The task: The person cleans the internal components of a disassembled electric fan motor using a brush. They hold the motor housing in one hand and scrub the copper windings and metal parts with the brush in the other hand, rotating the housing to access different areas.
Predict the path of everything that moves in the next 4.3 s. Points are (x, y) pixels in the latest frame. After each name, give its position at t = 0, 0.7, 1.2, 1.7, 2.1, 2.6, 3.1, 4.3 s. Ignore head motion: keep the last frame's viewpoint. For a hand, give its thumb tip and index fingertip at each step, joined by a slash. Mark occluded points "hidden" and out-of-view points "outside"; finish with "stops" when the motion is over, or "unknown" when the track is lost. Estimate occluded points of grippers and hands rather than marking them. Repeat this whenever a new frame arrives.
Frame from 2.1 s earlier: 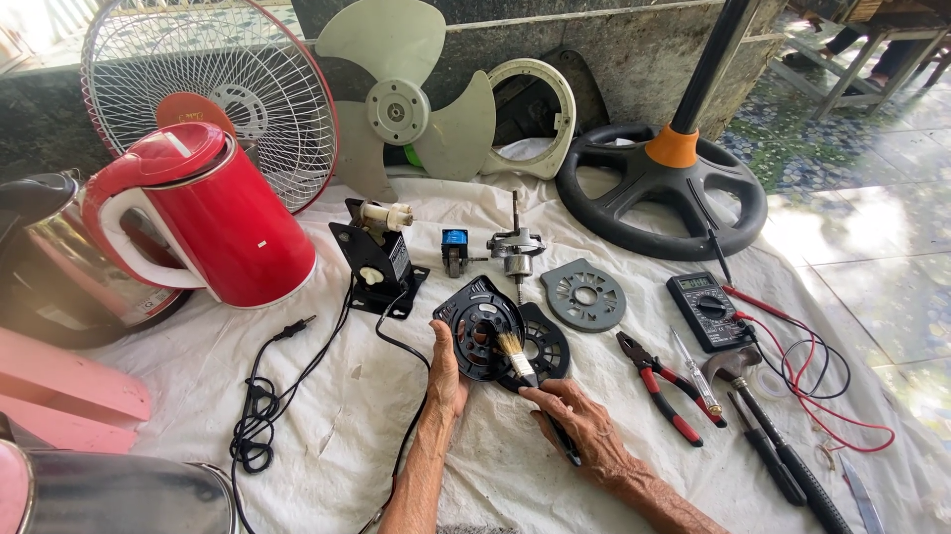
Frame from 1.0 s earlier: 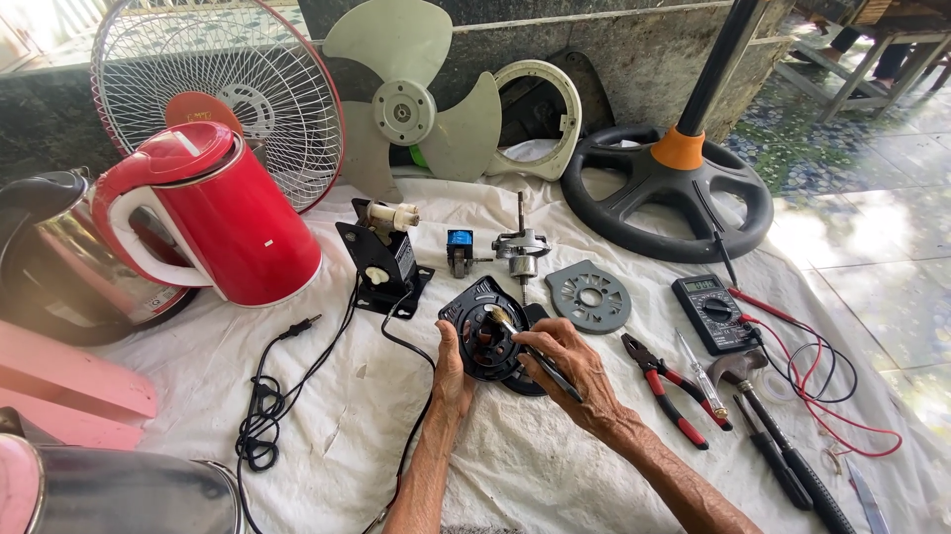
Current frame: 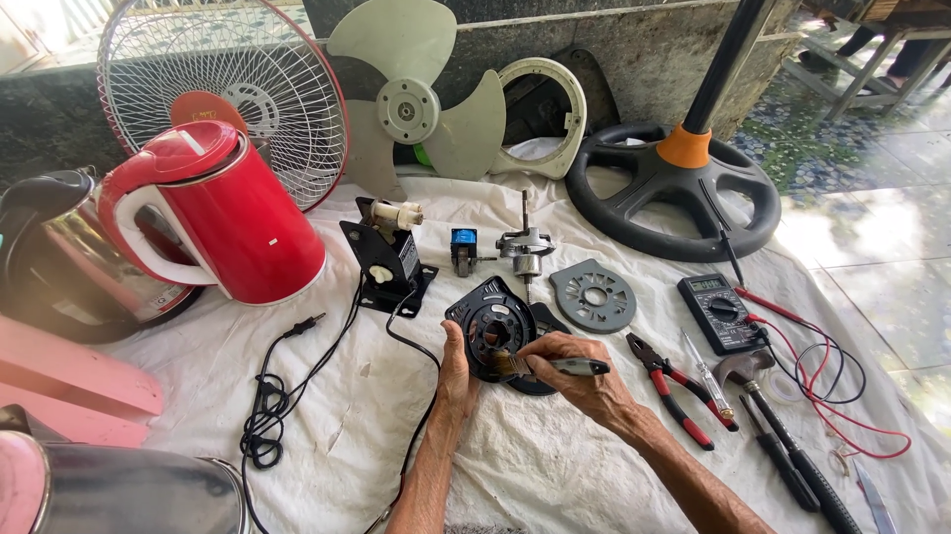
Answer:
small paintbrush: (547, 365) (545, 359) (547, 365) (565, 327) (551, 326) (561, 338) (512, 360) (529, 341)
left hand: (445, 315)/(486, 304) (443, 318)/(476, 309) (442, 321)/(475, 311) (441, 325)/(475, 311) (443, 321)/(475, 309) (442, 324)/(478, 311) (443, 328)/(493, 322) (434, 328)/(469, 318)
right hand: (529, 359)/(518, 355) (544, 352)/(542, 344) (544, 354)/(541, 357) (564, 332)/(559, 328) (555, 338)/(547, 329) (560, 349)/(551, 343) (517, 381)/(505, 362) (548, 334)/(530, 332)

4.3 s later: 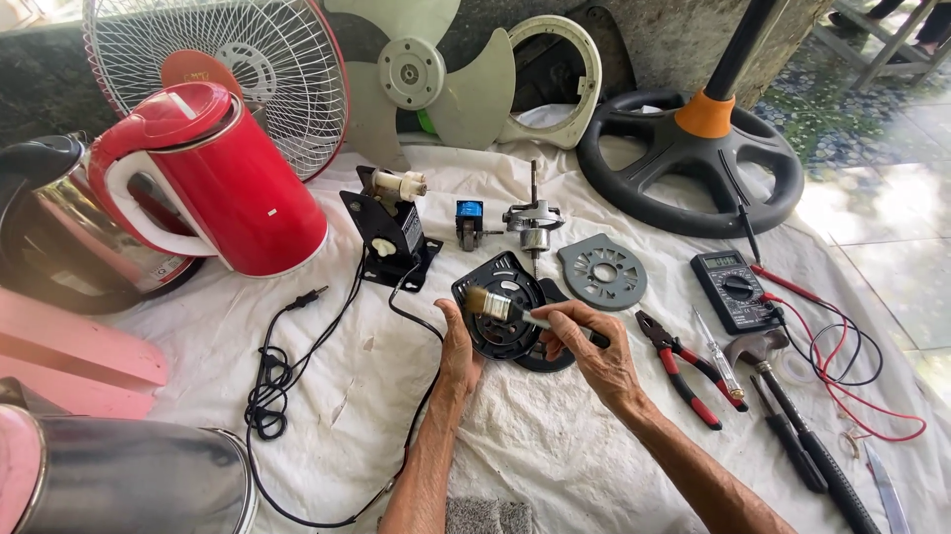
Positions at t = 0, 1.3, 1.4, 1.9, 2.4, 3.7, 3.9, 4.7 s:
small paintbrush: (533, 319) (530, 316) (546, 308) (535, 323) (536, 313) (525, 340) (536, 359) (574, 311)
left hand: (437, 304)/(473, 293) (444, 300)/(480, 283) (445, 299)/(483, 281) (450, 298)/(493, 282) (446, 302)/(495, 288) (432, 299)/(477, 288) (425, 306)/(463, 296) (439, 293)/(484, 283)
right hand: (554, 312)/(535, 310) (543, 329)/(530, 323) (549, 322)/(540, 308) (544, 345)/(530, 332) (544, 355)/(533, 330) (532, 346)/(519, 343) (541, 362)/(530, 364) (571, 321)/(560, 310)

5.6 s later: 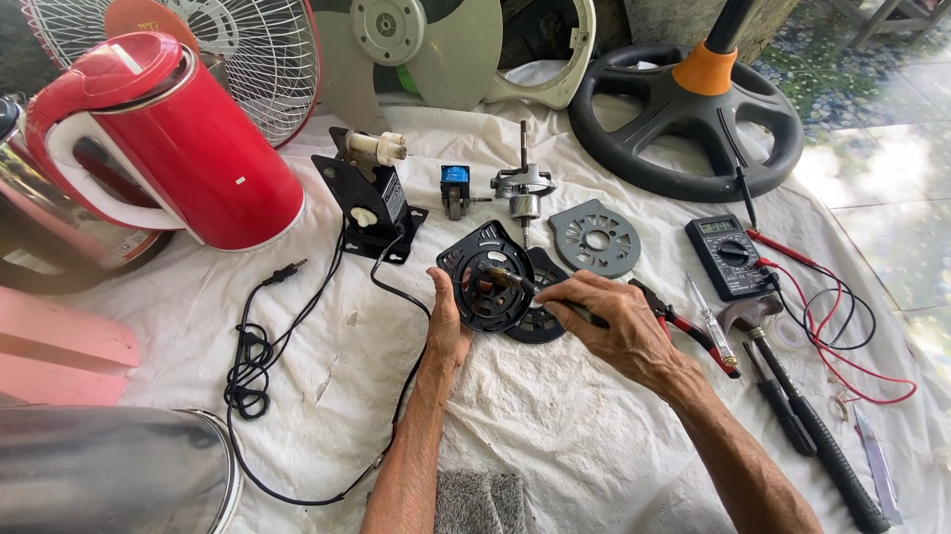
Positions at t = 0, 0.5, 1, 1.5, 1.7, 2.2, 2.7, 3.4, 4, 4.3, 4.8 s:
small paintbrush: (545, 295) (560, 267) (570, 281) (528, 280) (514, 291) (544, 278) (552, 284) (547, 320) (549, 296) (520, 330) (560, 310)
left hand: (427, 270)/(470, 254) (419, 268)/(479, 253) (424, 264)/(485, 244) (486, 296)/(482, 250) (475, 274)/(477, 259) (496, 297)/(487, 269) (502, 298)/(490, 272) (487, 289)/(479, 272) (430, 276)/(471, 256) (483, 280)/(466, 246) (419, 268)/(452, 253)
right hand: (550, 307)/(538, 304) (564, 280)/(551, 272) (549, 279)/(542, 276) (513, 321)/(514, 299) (502, 328)/(499, 308) (539, 290)/(531, 278) (552, 294)/(539, 285) (536, 330)/(543, 333) (541, 307)/(528, 299) (523, 349)/(514, 344) (561, 323)/(552, 318)

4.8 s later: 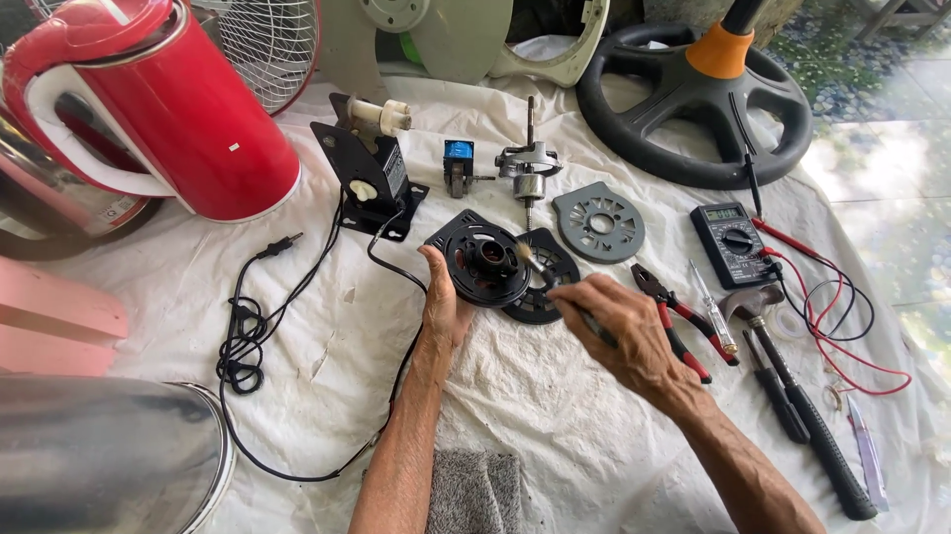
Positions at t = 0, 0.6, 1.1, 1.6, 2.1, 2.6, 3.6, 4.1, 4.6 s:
black motor housing cover: (478, 260) (502, 273) (515, 283) (517, 284) (516, 285) (516, 284) (508, 277) (500, 272) (500, 274)
small paintbrush: (565, 294) (581, 273) (600, 263) (582, 278) (549, 305) (532, 302) (529, 334) (555, 334) (600, 298)
left hand: (420, 246)/(453, 233) (447, 239)/(500, 240) (466, 256)/(508, 245) (466, 256)/(508, 248) (467, 250)/(508, 246) (465, 249)/(510, 249) (440, 242)/(506, 241) (444, 237)/(498, 241) (445, 241)/(490, 237)
right hand: (565, 307)/(557, 302) (579, 282)/(578, 265) (592, 253)/(598, 254) (575, 272)/(577, 267) (537, 300)/(537, 299) (514, 307)/(518, 307) (523, 347)/(509, 344) (559, 346)/(549, 343) (597, 304)/(587, 295)

